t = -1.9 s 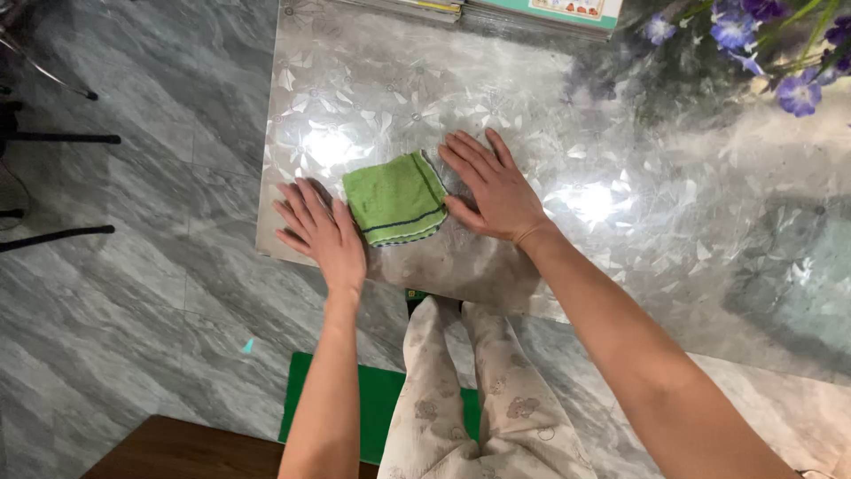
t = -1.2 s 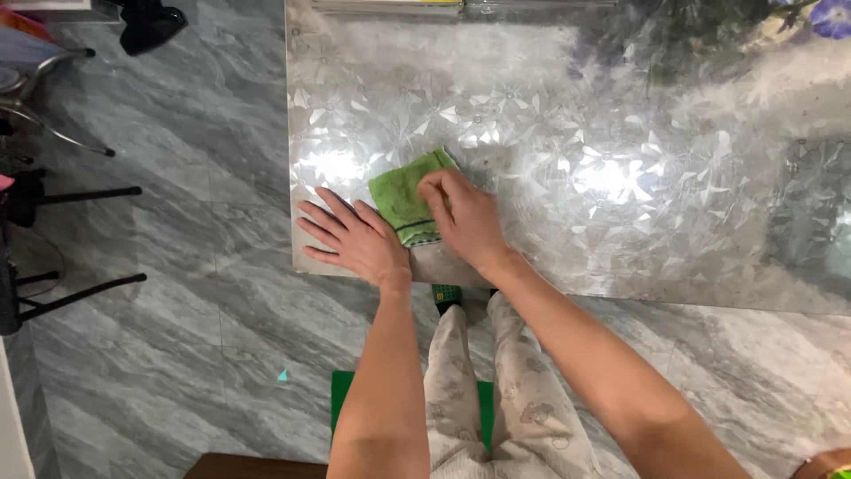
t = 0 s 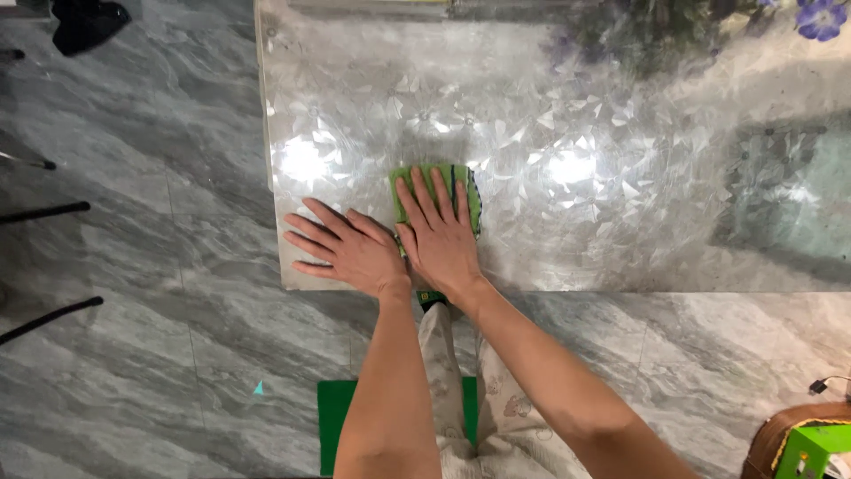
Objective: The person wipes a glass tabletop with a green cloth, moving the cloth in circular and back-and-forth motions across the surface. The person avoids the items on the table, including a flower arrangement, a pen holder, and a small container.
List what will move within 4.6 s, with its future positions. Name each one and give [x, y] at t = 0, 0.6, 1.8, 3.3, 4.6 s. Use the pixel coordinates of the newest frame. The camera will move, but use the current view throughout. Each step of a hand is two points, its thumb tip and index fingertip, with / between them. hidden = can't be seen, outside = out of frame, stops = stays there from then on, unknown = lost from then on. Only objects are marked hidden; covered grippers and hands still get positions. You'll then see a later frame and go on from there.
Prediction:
folded green cloth: [436, 208] [431, 77] [477, 63] [310, 67] [284, 95]
right hand: [395, 221]/[394, 180] [379, 99]/[395, 46] [429, 70]/[452, 19] [297, 122]/[263, 68] [268, 156]/[229, 112]

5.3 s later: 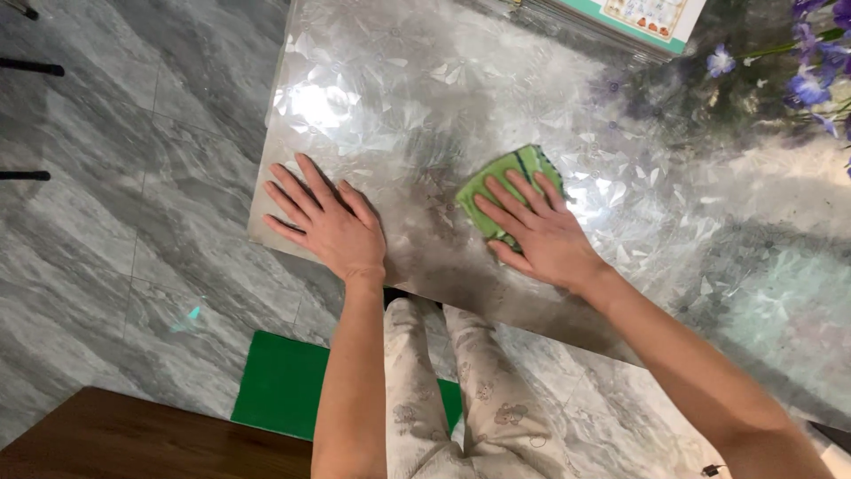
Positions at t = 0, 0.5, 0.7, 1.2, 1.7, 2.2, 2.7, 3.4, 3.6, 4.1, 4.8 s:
folded green cloth: [512, 196] [346, 125] [322, 112] [390, 201] [483, 251] [330, 217] [403, 211] [523, 103] [519, 205] [530, 236] [599, 99]
left hand: [341, 184]/[300, 156] [331, 195]/[278, 174] [334, 194]/[282, 174] [402, 224]/[366, 188] [508, 272]/[510, 235] [348, 233]/[340, 191] [428, 232]/[425, 188] [543, 138]/[552, 89] [541, 237]/[547, 193] [466, 168]/[432, 127] [486, 161]/[438, 126]
right hand: [488, 242]/[473, 201] [315, 174]/[291, 127] [286, 164]/[259, 114] [426, 261]/[412, 224] [570, 202]/[625, 183] [561, 201]/[622, 182] [559, 204]/[622, 184] [575, 208]/[624, 188] [592, 221]/[622, 195] [487, 228]/[520, 196] [570, 84]/[614, 50]

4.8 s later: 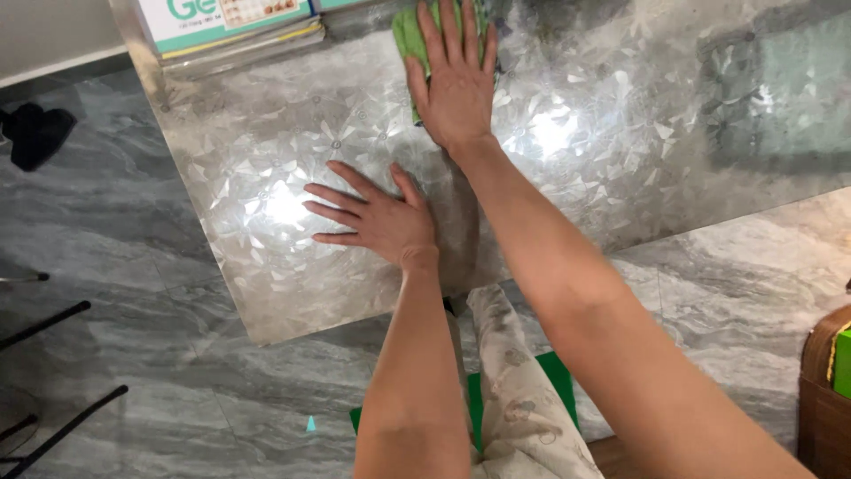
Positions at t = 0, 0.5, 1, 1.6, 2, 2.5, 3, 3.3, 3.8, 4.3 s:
folded green cloth: [441, 51] [508, 226] [499, 122] [499, 64] [553, 224] [543, 54] [534, 6] [568, 76] [611, 196] [588, 14]
left hand: [391, 163]/[329, 164] [391, 167]/[328, 164] [392, 167]/[330, 164] [385, 166]/[327, 168] [383, 161]/[323, 165] [470, 134]/[434, 110] [478, 127]/[442, 103] [478, 123]/[441, 102] stops
right hand: [410, 56]/[421, 5] [475, 246]/[488, 204] [464, 130]/[484, 81] [460, 79]/[486, 27] [519, 242]/[539, 199] [504, 73]/[528, 20] [502, 5]/outside [532, 99]/[552, 50] [575, 209]/[595, 166] [550, 29]/[564, 2]

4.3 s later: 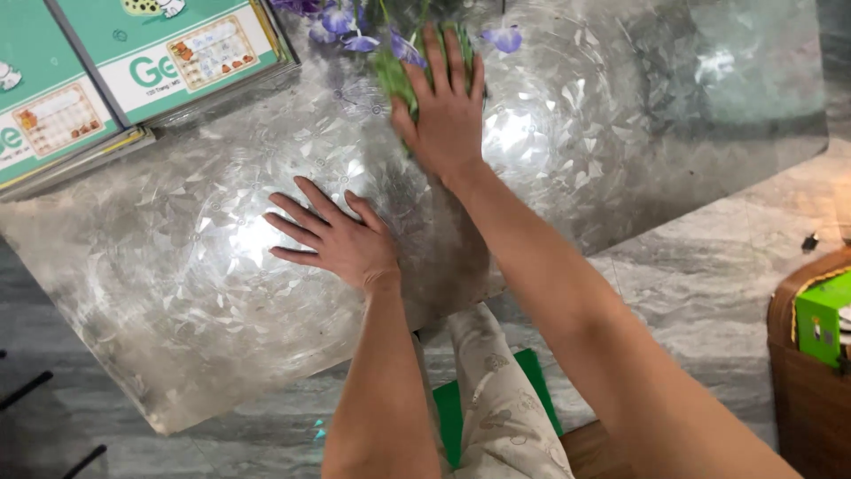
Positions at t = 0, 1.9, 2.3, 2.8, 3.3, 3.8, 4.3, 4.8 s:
folded green cloth: [429, 73] hidden [544, 176] [570, 152] outside [564, 44] [640, 199] [606, 59]
left hand: [343, 192]/[297, 178] [342, 187]/[296, 174] [344, 190]/[298, 176] [439, 158]/[395, 140] [498, 132]/[458, 117] stops

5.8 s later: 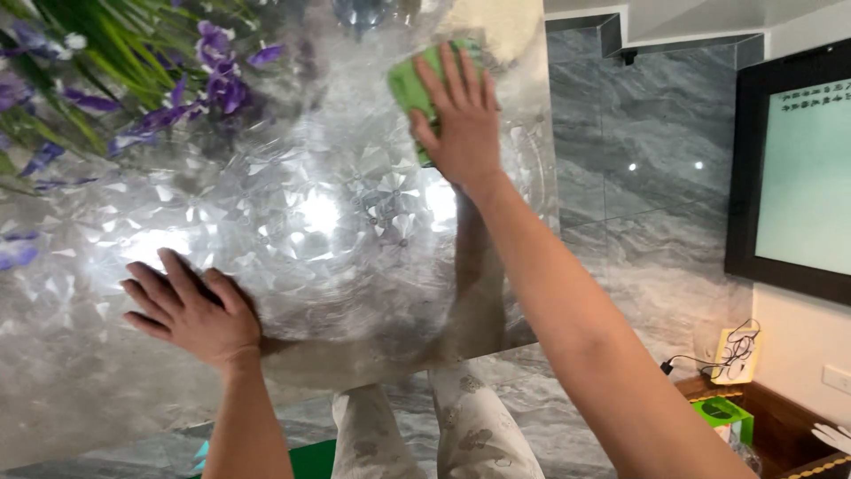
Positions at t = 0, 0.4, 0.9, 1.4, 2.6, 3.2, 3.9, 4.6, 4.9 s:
folded green cloth: [439, 87] [524, 96] [359, 84] [276, 144] [410, 142] [309, 193] [498, 208] [453, 278] [488, 324]
left hand: [203, 270]/[162, 251] [202, 271]/[162, 251] [201, 270]/[152, 251] [201, 270]/[156, 251] [203, 268]/[153, 249] [211, 269]/[158, 253] [209, 266]/[159, 249] [238, 261]/[165, 247] [287, 264]/[217, 253]
right hand: [409, 110]/[417, 57] [501, 97]/[526, 58] [327, 93]/[346, 51] [260, 177]/[246, 133] [376, 148]/[411, 115] [294, 232]/[278, 189] [469, 205]/[505, 181] [421, 290]/[439, 252] [455, 321]/[483, 295]

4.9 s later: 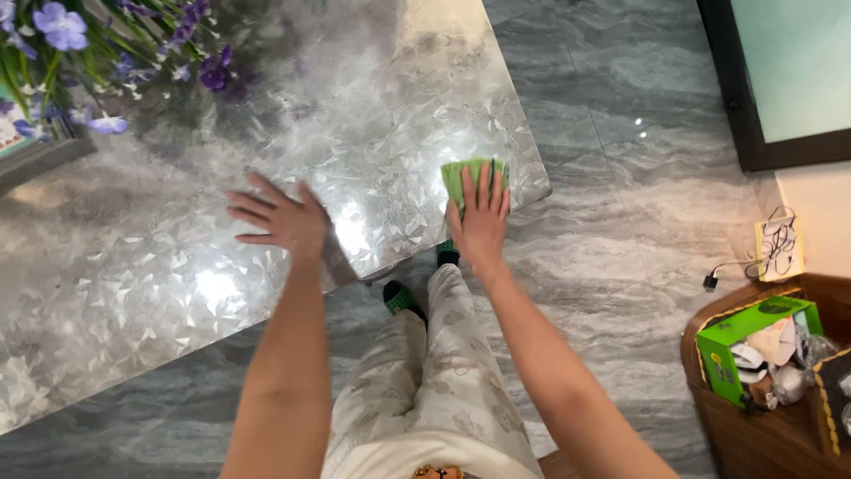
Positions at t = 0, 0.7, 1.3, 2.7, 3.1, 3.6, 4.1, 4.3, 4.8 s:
folded green cloth: [476, 192] [410, 98] [400, 45] outside [436, 17] [503, 153] [495, 119] [472, 60] outside
left hand: [302, 183]/[246, 177] [377, 191]/[285, 179] [380, 183]/[284, 178] [372, 183]/[275, 181] [371, 187]/[275, 180] [360, 190]/[275, 181] [383, 108]/[339, 101] [352, 72]/[316, 72] [337, 58]/[301, 71]
right hand: [449, 199]/[464, 164] [381, 113]/[388, 74] [376, 64]/[381, 25] [406, 19]/outside [414, 43]/outside [479, 173]/[483, 137] [471, 138]/[479, 100] [449, 83]/[455, 42] outside

